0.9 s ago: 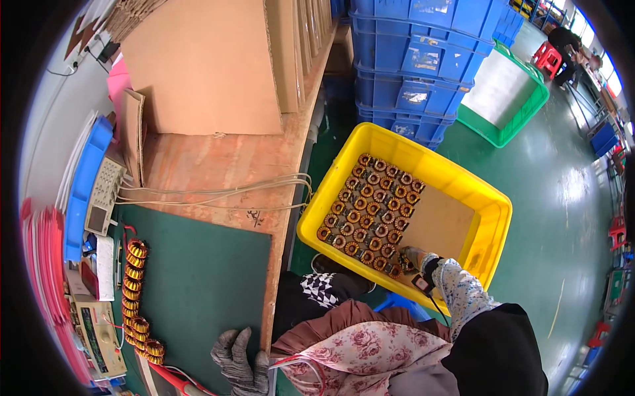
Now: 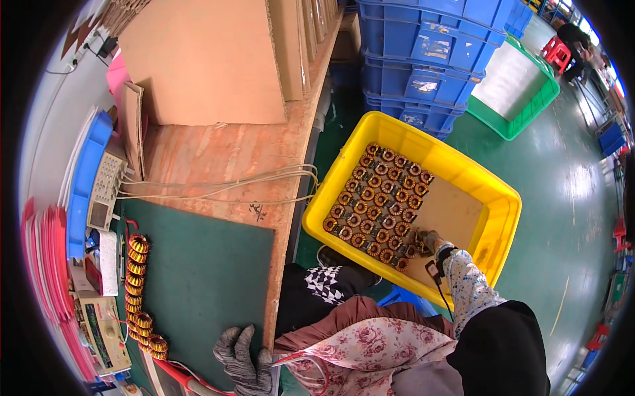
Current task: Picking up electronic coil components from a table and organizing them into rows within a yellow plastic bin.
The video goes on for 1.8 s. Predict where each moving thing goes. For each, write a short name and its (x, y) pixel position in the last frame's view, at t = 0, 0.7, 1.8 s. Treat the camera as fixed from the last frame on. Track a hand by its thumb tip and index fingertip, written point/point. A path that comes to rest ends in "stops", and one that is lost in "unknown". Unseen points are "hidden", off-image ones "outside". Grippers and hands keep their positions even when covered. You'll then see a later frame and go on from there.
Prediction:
right hand: (422, 234)/(420, 238) (419, 232)/(417, 235) (423, 219)/(419, 219)

